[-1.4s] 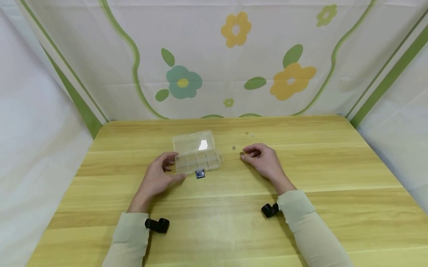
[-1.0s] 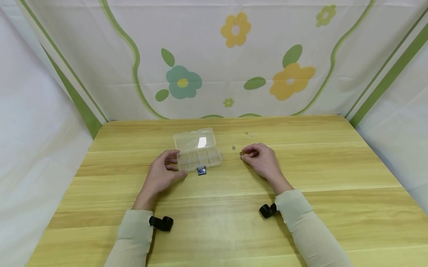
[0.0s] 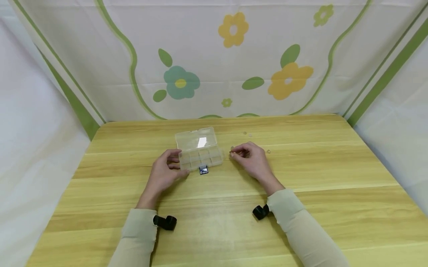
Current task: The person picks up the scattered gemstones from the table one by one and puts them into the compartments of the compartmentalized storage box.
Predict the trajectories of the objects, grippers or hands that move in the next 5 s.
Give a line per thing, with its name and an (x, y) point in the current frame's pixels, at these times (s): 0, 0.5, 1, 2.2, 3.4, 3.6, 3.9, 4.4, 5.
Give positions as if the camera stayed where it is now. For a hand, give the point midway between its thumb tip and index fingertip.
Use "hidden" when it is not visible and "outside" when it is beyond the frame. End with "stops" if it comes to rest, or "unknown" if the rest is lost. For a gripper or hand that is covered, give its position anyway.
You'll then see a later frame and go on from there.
dark brown gemstone: (231, 152) (223, 153) (219, 156) (214, 160) stops
gray round gemstone: (232, 148) (232, 148) (232, 148) (232, 148) (230, 150) (230, 150) (228, 146) (221, 147) (218, 150)
right hand: (232, 154) (223, 155) (219, 157) (232, 148) (231, 148) (231, 148) (229, 146) (221, 148) (217, 150)

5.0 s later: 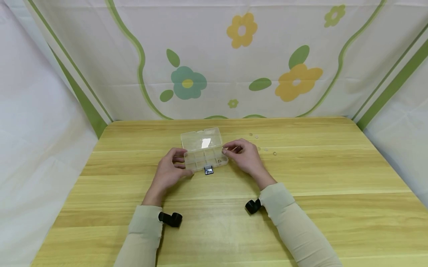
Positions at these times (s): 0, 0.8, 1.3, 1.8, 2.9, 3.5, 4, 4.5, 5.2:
pale amber gemstone: hidden hidden hidden (256, 146) (254, 148) (242, 149) (229, 152) (222, 154) (216, 158)
right hand: (223, 151) (230, 148) (246, 143) (258, 143) (256, 146) (243, 147) (228, 152) (222, 155) (215, 158)

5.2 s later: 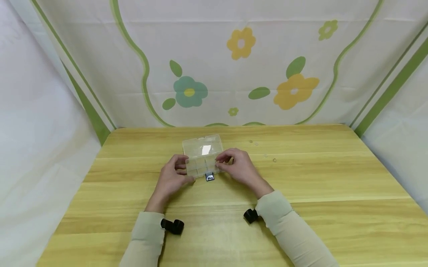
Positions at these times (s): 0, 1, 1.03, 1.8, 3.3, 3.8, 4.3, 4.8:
right hand: (216, 164) (216, 164) (216, 164) (232, 155) (263, 152) stops

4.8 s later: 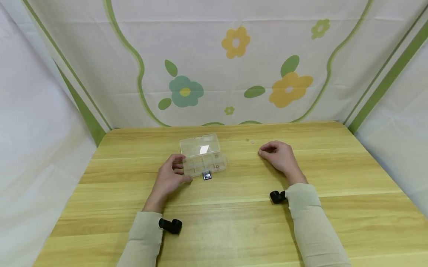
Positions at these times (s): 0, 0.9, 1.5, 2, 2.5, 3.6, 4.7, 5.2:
small clear gemstone: (259, 152) (245, 149) (227, 150) (212, 153) (209, 156) (211, 155) hidden hidden
right hand: (261, 151) (246, 150) (228, 151) (212, 154) (209, 157) (212, 155) (259, 148) (274, 150)

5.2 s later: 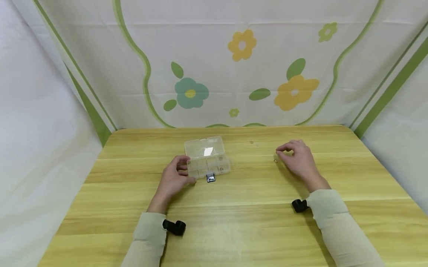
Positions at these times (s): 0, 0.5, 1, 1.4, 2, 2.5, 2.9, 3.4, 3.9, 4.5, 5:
dark-rimmed round gemstone: (275, 160) (274, 160) (274, 160) (274, 160) (268, 155) (247, 152) (235, 153) (223, 156) (212, 162) (204, 166) (203, 167)
right hand: (278, 152) (276, 158) (276, 161) (276, 162) (270, 155) (249, 152) (237, 153) (224, 156) (213, 162) (204, 166) (203, 168)

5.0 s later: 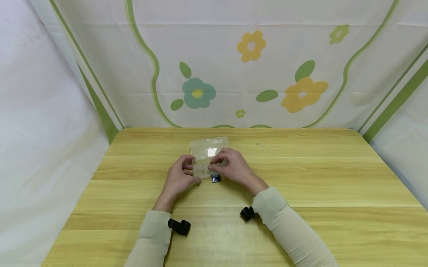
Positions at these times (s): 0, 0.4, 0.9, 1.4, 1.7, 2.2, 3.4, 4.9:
whitish translucent gemstone: (263, 147) (263, 147) (263, 147) (263, 147) (263, 147) (263, 147) (263, 147) (252, 143)
right hand: (209, 168) (209, 169) (209, 167) (219, 157) (227, 153) (242, 147) (261, 145) (254, 143)

